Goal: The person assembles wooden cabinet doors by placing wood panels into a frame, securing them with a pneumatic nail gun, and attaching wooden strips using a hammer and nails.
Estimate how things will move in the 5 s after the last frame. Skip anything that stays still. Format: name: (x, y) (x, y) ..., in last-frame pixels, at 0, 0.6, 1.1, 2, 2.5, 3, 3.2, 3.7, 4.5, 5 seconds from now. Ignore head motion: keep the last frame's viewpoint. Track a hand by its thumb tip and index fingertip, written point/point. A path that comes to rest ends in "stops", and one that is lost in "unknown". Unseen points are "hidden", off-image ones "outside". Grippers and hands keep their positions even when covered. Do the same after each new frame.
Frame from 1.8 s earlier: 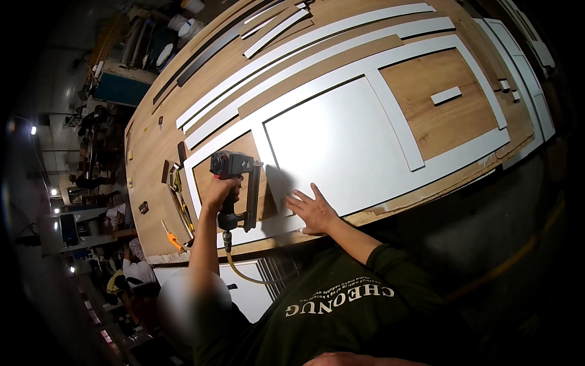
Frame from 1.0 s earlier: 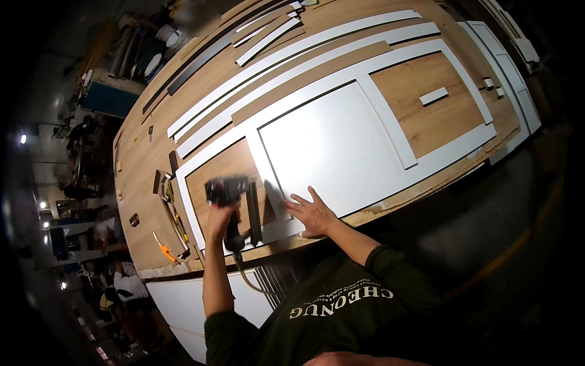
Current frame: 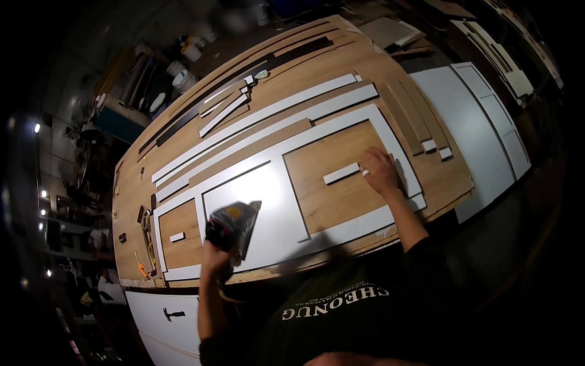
pneumatic nail gun: (232, 229) (273, 143) (322, 118) (313, 124) (274, 142) (275, 146) (262, 191) (300, 290) (289, 349) (259, 336)
left hand: (236, 243)/(231, 233) (279, 152)/(274, 149) (328, 124)/(325, 125) (319, 129)/(315, 130) (279, 146)/(277, 146) (280, 152)/(277, 153) (273, 200)/(267, 196) (305, 304)/(298, 294) (294, 360)/(285, 349) (265, 345)/(259, 338)
right hand: (361, 170)/(364, 153) (390, 155)/(393, 138) stops

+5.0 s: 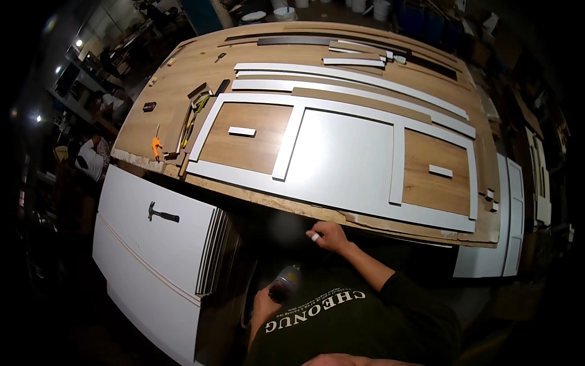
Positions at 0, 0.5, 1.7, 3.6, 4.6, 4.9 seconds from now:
pneumatic nail gun: (285, 284) (274, 225) (245, 150) (262, 144) (168, 236) hidden
left hand: (287, 297)/(281, 285) (277, 261)/(269, 254) (242, 197)/(243, 189) (250, 189)/(248, 187) (176, 242)/(170, 244) (204, 170)/(201, 165)
right hand: (307, 234)/(315, 235) (285, 193)/(289, 167) (290, 176)/(294, 155) (288, 170)/(298, 147) (300, 181)/(310, 165) (292, 200)/(304, 183)

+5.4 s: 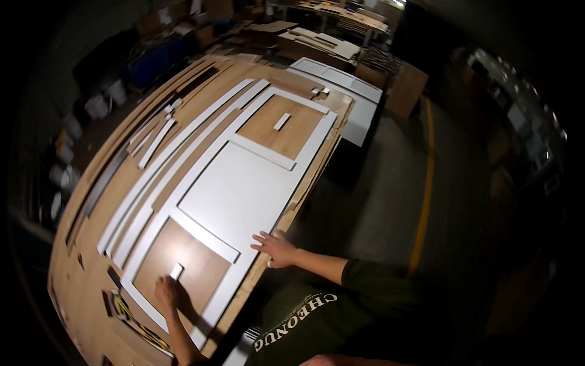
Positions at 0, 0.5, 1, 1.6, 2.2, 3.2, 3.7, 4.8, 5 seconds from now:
wood panel with white handle: (179, 273) (152, 269) (239, 227) (241, 226) (223, 172) (297, 194) (300, 273) hidden hidden
wood panel with white handle: (282, 124) (282, 124) (284, 127) (291, 102) (272, 101) (262, 166) (272, 316) outside outside
left hand: (171, 283)/(168, 281) (148, 293)/(140, 288) (236, 254)/(227, 251) (241, 255)/(230, 252) (218, 221)/(206, 209) (247, 205)/(233, 219) (275, 319)/(269, 316) outside/(367, 364) (301, 330)/(301, 318)
right hand: (270, 264)/(252, 245) (267, 212)/(261, 203) (287, 134)/(281, 124) (293, 119)/(291, 112) (269, 129)/(266, 123) (277, 148)/(275, 146) (229, 233)/(224, 233) (274, 306)/(256, 303) (311, 333)/(294, 342)

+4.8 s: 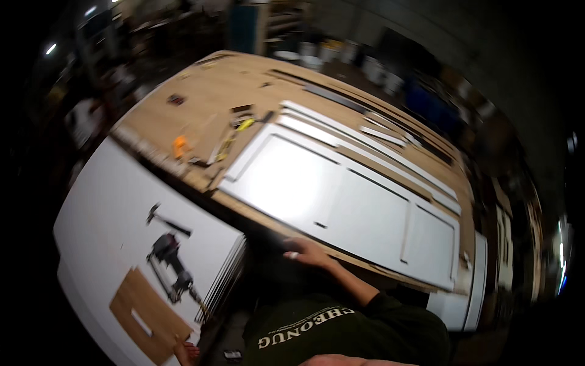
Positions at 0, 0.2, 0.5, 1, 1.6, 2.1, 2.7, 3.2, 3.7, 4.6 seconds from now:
wood panel with white handle: (146, 318) (148, 307) stops
long white wooden strip: (384, 147) (384, 147) (384, 147) (384, 147) (384, 147) (384, 147) (384, 147) (384, 147) (384, 147) (367, 158)
left hand: (173, 332)/(188, 345) (257, 281)/(268, 282) (377, 271)/(381, 279) (417, 268)/(416, 277) (414, 247)/(414, 259) (410, 248)/(412, 255) (424, 231)/(424, 229) (413, 234)/(414, 226) (370, 224)/(369, 214) (379, 225)/(375, 213)
right hand: (285, 255)/(285, 240) (281, 278)/(273, 262) (334, 262)/(339, 252) (409, 241)/(414, 233) (414, 221)/(416, 213) (420, 215)/(423, 207) (426, 208)/(429, 199) (411, 229)/(412, 218) (390, 217)/(389, 207) (402, 171)/(406, 164)

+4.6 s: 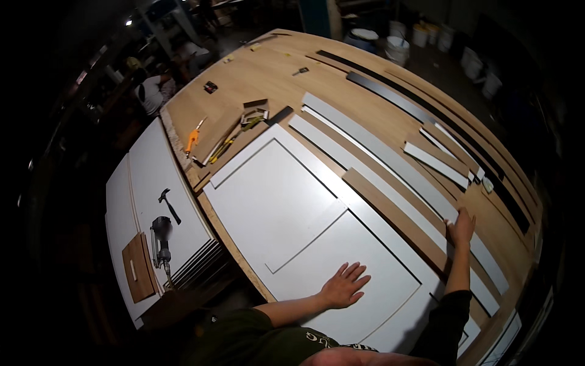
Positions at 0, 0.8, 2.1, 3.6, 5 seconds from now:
long white wooden strip: (416, 181) (351, 254) (241, 267) (226, 254) (250, 260)
left hand: (361, 292)/(367, 275) (302, 248)/(315, 242) (242, 226)/(228, 214) (235, 224)/(225, 214) (225, 220)/(216, 211)
right hand: (447, 221)/(458, 211) (371, 359)/(385, 350) (302, 312)/(317, 297) (321, 254)/(339, 247) (406, 311)/(419, 317)

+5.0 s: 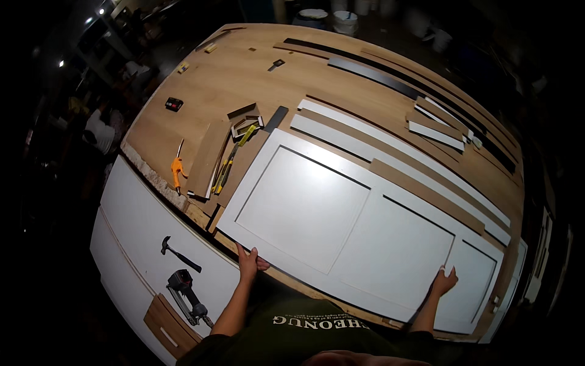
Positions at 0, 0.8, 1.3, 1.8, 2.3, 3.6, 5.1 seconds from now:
pneumatic nail gun: (186, 295) (186, 295) (186, 295) (186, 295) (186, 295) (186, 295) (203, 234)
left hand: (254, 249)/(236, 241) (252, 247)/(235, 239) (267, 257)/(248, 251) (259, 251)/(239, 245) (256, 251)/(234, 244) (271, 247)/(252, 237) (205, 238)/(205, 236)
right hand: (443, 267)/(454, 269) (446, 264)/(455, 269) (456, 266)/(464, 272) (452, 262)/(460, 268) (448, 264)/(458, 270) (273, 256)/(268, 236) (254, 253)/(261, 222)

